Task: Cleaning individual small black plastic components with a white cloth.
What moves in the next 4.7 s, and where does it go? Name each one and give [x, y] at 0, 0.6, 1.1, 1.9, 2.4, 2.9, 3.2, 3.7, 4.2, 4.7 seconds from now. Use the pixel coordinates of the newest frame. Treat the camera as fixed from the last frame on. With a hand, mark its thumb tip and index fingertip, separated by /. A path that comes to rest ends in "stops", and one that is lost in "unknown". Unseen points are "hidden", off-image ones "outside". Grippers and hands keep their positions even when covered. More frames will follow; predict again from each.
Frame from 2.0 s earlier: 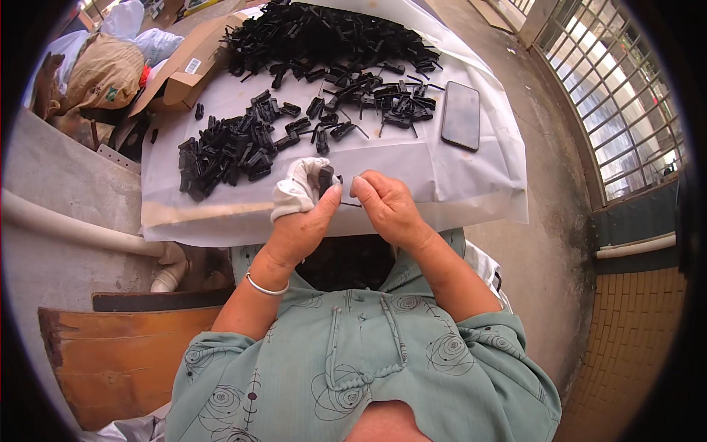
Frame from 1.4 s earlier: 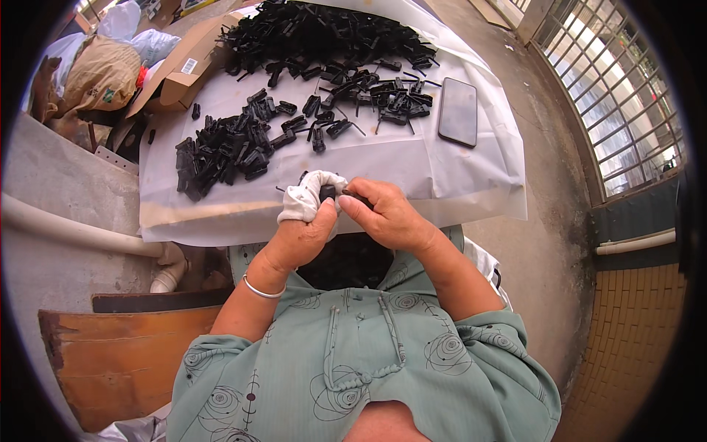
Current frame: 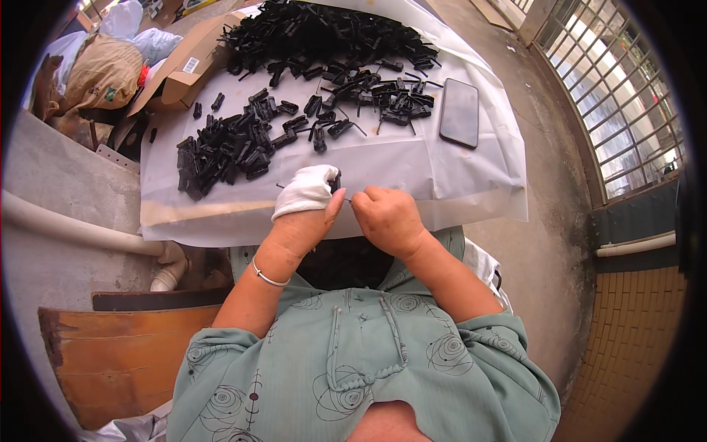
black plastic component: [336, 182] [345, 196] [345, 191] [331, 191] [333, 196] [327, 197] [304, 187] hidden hidden hidden
black plastic component: [303, 175] [303, 175] [303, 175] [303, 175] [303, 175] [303, 175] [301, 177] [298, 181] [310, 170] [328, 193]
left hand: [339, 190]/[332, 174] [342, 200]/[345, 181] [346, 201]/[346, 179] [333, 197]/[341, 172] [336, 206]/[343, 187] [330, 209]/[339, 192] [302, 190]/[301, 166] [307, 186]/[297, 168] [313, 177]/[305, 164] [335, 197]/[339, 177]
right hand: [359, 205]/[364, 205] [345, 186]/[357, 200] [351, 190]/[359, 202] [352, 198]/[355, 192] [339, 199]/[346, 208] [337, 203]/[344, 214] [330, 202]/[338, 207] [332, 199]/[337, 199] [330, 190]/[331, 187] [337, 195]/[346, 186]

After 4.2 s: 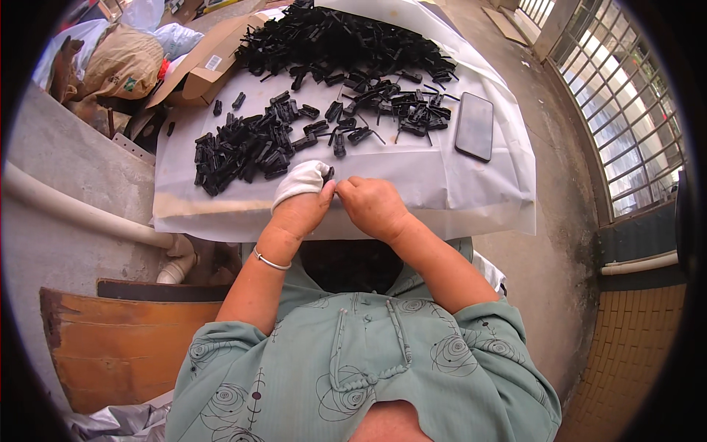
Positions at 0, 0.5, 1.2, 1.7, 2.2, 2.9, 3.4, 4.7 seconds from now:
black plastic component: [329, 175] [350, 195] [371, 239] [343, 214] [333, 194] [324, 157] [320, 158] hidden
small thin metal tool: hidden [378, 190] [371, 214] [366, 229] [361, 191] hidden hidden hidden
left hand: [331, 181]/[324, 168] [353, 202]/[358, 182] [371, 242]/[370, 215] [349, 218]/[346, 194] [337, 205]/[346, 185] [329, 169]/[336, 157] [325, 172]/[331, 161] [280, 125]/[283, 114]
right hand: [347, 195]/[348, 192] [356, 199]/[365, 191] [379, 234]/[386, 242] [371, 231]/[370, 222] [344, 199]/[352, 199] [335, 164]/[342, 180] [332, 165]/[339, 182] [339, 163]/[352, 156]

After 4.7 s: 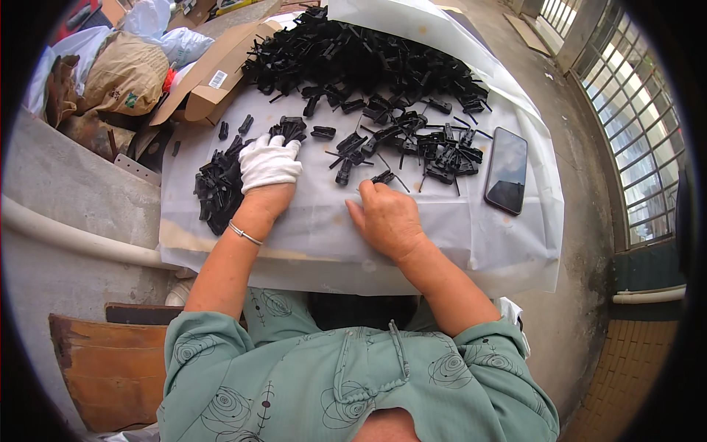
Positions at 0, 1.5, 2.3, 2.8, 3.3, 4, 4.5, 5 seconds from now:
black plastic component: hidden [372, 222] [389, 217] [384, 228] [370, 220] [343, 212] [358, 228] [355, 228]
small thin metal tool: hidden hidden [401, 219] [405, 217] [394, 222] [380, 229] [387, 226] hidden
left hand: [290, 158]/[294, 143] [369, 240]/[381, 205] [380, 241]/[385, 217] [380, 238]/[386, 219] [369, 232]/[370, 207] [345, 216]/[345, 190] [366, 241]/[374, 212] [360, 240]/[368, 219]
right hand: [354, 204]/[369, 197] [375, 232]/[375, 208] [380, 220]/[392, 223] [379, 222]/[394, 227] [374, 225]/[377, 235] [374, 237]/[370, 228] [365, 237]/[375, 236] [366, 231]/[374, 242]

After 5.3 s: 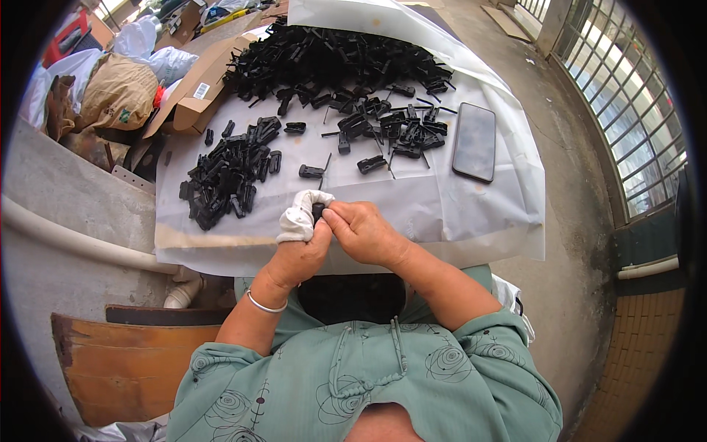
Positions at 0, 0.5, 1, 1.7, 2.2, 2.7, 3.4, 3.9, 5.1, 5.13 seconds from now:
black plastic component: [371, 164] [371, 164] [350, 181] [321, 206] [347, 213] [334, 206] [312, 193] [324, 208] hidden hidden
black plastic component: [312, 171] [312, 171] [312, 171] [312, 171] [312, 171] [312, 171] [312, 171] [312, 171] [304, 201] [304, 200]
small thin metal tool: hidden hidden [374, 192] [366, 193] [361, 193] [353, 198] [344, 205] [351, 205] [319, 201] [320, 201]
left hand: [324, 221]/[328, 202] [317, 216]/[321, 195] [327, 216]/[344, 188] [324, 197]/[318, 189] [340, 213]/[343, 196] [338, 218]/[333, 195] [316, 195]/[311, 176] [328, 217]/[335, 198] [301, 204]/[297, 188] [303, 203]/[301, 188]
right hand: [326, 213]/[337, 224] [333, 210]/[344, 219] [373, 189]/[381, 186] [339, 233]/[339, 213] [343, 199]/[356, 200] [338, 207]/[345, 222] [347, 209]/[351, 205] [339, 209]/[346, 212] [312, 202]/[323, 205] [312, 203]/[323, 205]

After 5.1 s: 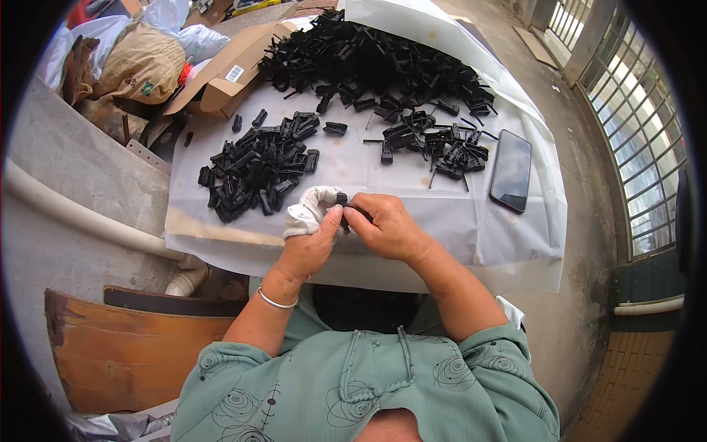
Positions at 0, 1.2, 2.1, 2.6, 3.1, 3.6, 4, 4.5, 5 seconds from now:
black plastic component: [342, 207] [352, 202] [355, 206] [359, 210] hidden hidden hidden hidden hidden
black plastic component: hidden hidden hidden hidden hidden [429, 190] [430, 183] [392, 209] [379, 205]
black plastic component: hidden hidden hidden hidden hidden hidden [413, 186] [404, 190] [393, 196]
left hand: [339, 208]/[337, 193] [354, 214]/[355, 194] [358, 217]/[365, 196] [358, 219]/[366, 202] [303, 176]/[299, 138] [368, 212]/[372, 186] [374, 194]/[377, 176] [386, 208]/[388, 194] [379, 217]/[381, 197]
right hand: [349, 210]/[358, 213] [355, 204]/[356, 217] [369, 208]/[374, 218] [363, 211]/[369, 223] [447, 159]/[463, 153] [421, 191]/[427, 177] [445, 170]/[443, 176] [389, 230]/[397, 218] [397, 212]/[397, 223]

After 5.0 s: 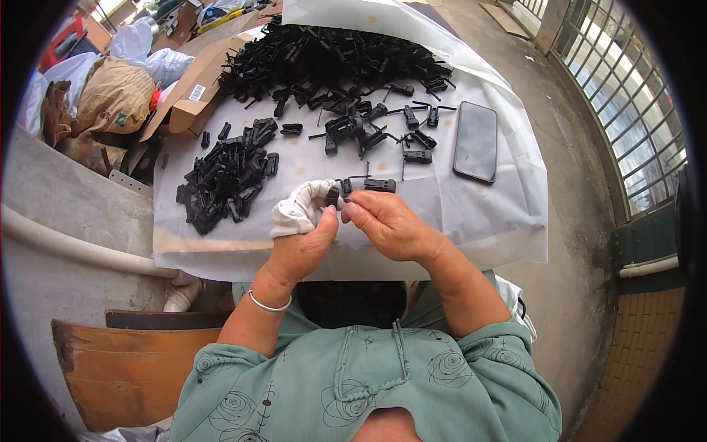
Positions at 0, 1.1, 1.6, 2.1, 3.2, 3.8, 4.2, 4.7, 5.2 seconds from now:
black plastic component: [333, 198] [306, 191] [325, 205] [327, 208] hidden hidden hidden hidden hidden
black plastic component: [346, 187] [346, 187] [346, 187] [346, 187] [331, 204] [337, 203] [332, 204] [317, 198] [334, 210]
left hand: [336, 210]/[336, 190] [316, 198]/[315, 176] [332, 216]/[338, 199] [330, 219]/[337, 200] [334, 207]/[334, 193] [338, 218]/[336, 195] [336, 216]/[333, 192] [319, 200]/[319, 176] [334, 217]/[342, 193]
right hand: [349, 202]/[354, 214] [347, 215]/[349, 209] [343, 208]/[351, 218] [333, 212]/[339, 223] [339, 223]/[344, 198] [342, 208]/[352, 217] [337, 201]/[341, 220] [350, 212]/[350, 205] [346, 215]/[347, 209]

